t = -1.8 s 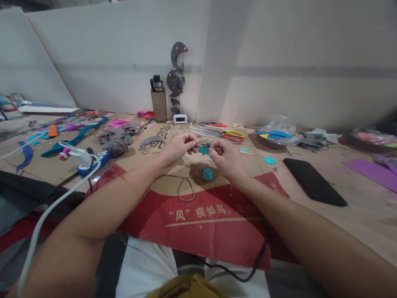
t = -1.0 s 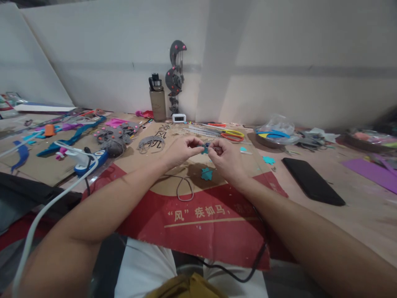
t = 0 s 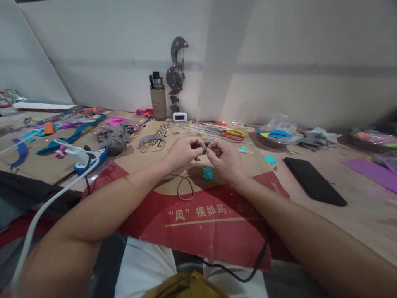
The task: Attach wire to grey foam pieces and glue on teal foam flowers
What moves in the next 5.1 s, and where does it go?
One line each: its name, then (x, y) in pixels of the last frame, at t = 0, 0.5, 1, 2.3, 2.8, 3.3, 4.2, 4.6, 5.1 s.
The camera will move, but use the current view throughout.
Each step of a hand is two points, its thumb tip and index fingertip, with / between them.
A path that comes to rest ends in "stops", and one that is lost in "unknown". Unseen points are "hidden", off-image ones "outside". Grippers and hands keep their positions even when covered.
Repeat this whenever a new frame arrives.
teal foam flower on grey cord: (205, 148) (201, 150) (205, 149) (204, 147) (192, 136) (177, 121) (189, 131) stops
blue hot glue gun: hidden hidden hidden hidden (227, 148) (217, 146) (226, 124) (217, 132) (213, 135)
left hand: (204, 150)/(206, 151) (204, 146)/(203, 148) (202, 152)/(206, 145) (204, 144)/(203, 145) (191, 135)/(190, 136) (175, 118)/(172, 119) (189, 127)/(186, 130) stops
right hand: (208, 149)/(208, 153) (206, 149)/(205, 148) (210, 149)/(210, 151) (209, 148)/(208, 149) (201, 152)/(200, 154) (217, 142)/(219, 145) (219, 140)/(218, 132) (210, 143)/(210, 135) (208, 144)/(207, 139)

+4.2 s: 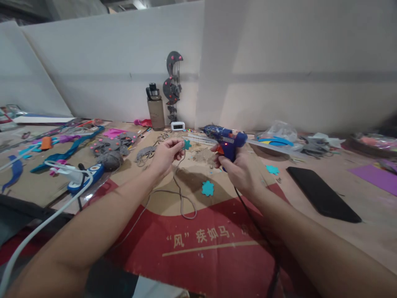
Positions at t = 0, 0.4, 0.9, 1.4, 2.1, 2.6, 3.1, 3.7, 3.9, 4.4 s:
blue hot glue gun: (226, 139) (216, 148) (212, 150) stops
right hand: (218, 155)/(217, 147) (210, 158)/(209, 149) (207, 160)/(206, 153) stops

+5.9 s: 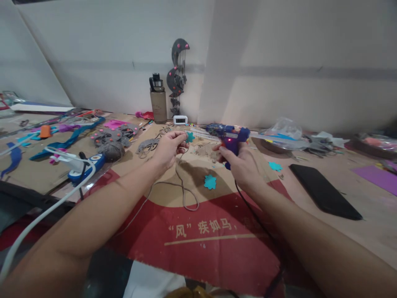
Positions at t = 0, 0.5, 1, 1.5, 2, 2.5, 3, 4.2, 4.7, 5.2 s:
teal foam flower on grey cord: (190, 137) (197, 142) (201, 144) (199, 141) (203, 145) (203, 147) (202, 148) (203, 150) (202, 152) (207, 152)
blue hot glue gun: (230, 136) (227, 149) (240, 156) stops
left hand: (190, 134)/(186, 137) (195, 140)/(194, 142) (197, 144)/(197, 145) (197, 139)/(195, 139) (205, 145)/(200, 144) (205, 145)/(201, 146) (204, 146)/(201, 147) (205, 147)/(202, 149) (205, 149)/(202, 150) (204, 143)/(204, 147)
right hand: (222, 145)/(219, 144) (225, 154)/(234, 157) (198, 151)/(208, 147) (201, 143)/(202, 145) (206, 144)/(206, 147) (206, 145)/(205, 150) (206, 146)/(204, 152) (205, 148)/(207, 155) (205, 148)/(205, 149) (209, 148)/(211, 152)

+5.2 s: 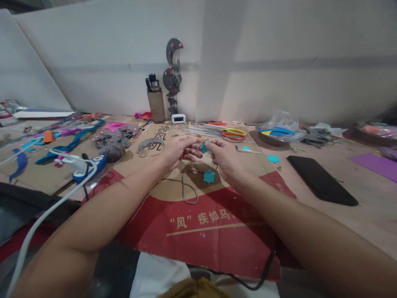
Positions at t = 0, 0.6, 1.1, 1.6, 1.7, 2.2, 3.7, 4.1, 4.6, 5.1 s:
teal foam flower on grey cord: (203, 147) (203, 149) (205, 145) (209, 145) (208, 144) (197, 139) (194, 128) (187, 128) (189, 128) (190, 129)
blue hot glue gun: (235, 149) (235, 149) (235, 149) (235, 149) (235, 149) (235, 149) hidden (221, 124) (214, 132) (214, 132)
left hand: (200, 139)/(201, 142) (194, 138)/(195, 147) (204, 135)/(202, 142) (214, 137)/(210, 140) (213, 136)/(208, 141) (197, 132)/(196, 136) (191, 130)/(189, 127) (183, 128)/(183, 127) (187, 127)/(184, 128) (188, 128)/(186, 130)

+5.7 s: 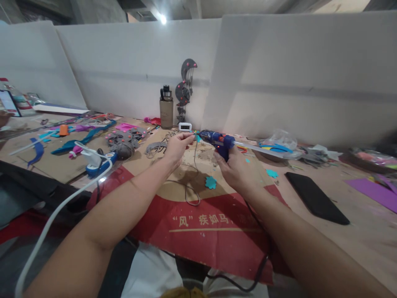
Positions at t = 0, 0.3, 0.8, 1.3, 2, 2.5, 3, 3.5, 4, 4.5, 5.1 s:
teal foam flower on grey cord: (198, 137) (198, 138) (198, 136) (198, 137) (198, 136) (199, 137) (201, 138) (207, 143) (213, 146) stops
blue hot glue gun: (219, 142) (219, 141) (219, 141) (219, 141) (220, 141) (221, 141) (230, 137) (227, 158) (240, 160) hidden hidden
left hand: (197, 136)/(195, 137) (197, 136)/(196, 136) (196, 135)/(195, 136) (197, 135)/(195, 137) (197, 136)/(196, 136) (197, 136)/(196, 136) (198, 137)/(198, 137) (204, 143)/(203, 143) (209, 148)/(211, 148) (213, 144)/(210, 145) (214, 147)/(213, 145)
right hand: (216, 152)/(217, 143) (215, 151)/(216, 143) (216, 151)/(216, 144) (216, 151)/(217, 144) (216, 151)/(218, 143) (217, 151)/(218, 144) (223, 146)/(223, 144) (228, 158)/(235, 160) (211, 149)/(217, 147) (216, 147)/(216, 149) (215, 149)/(214, 151)

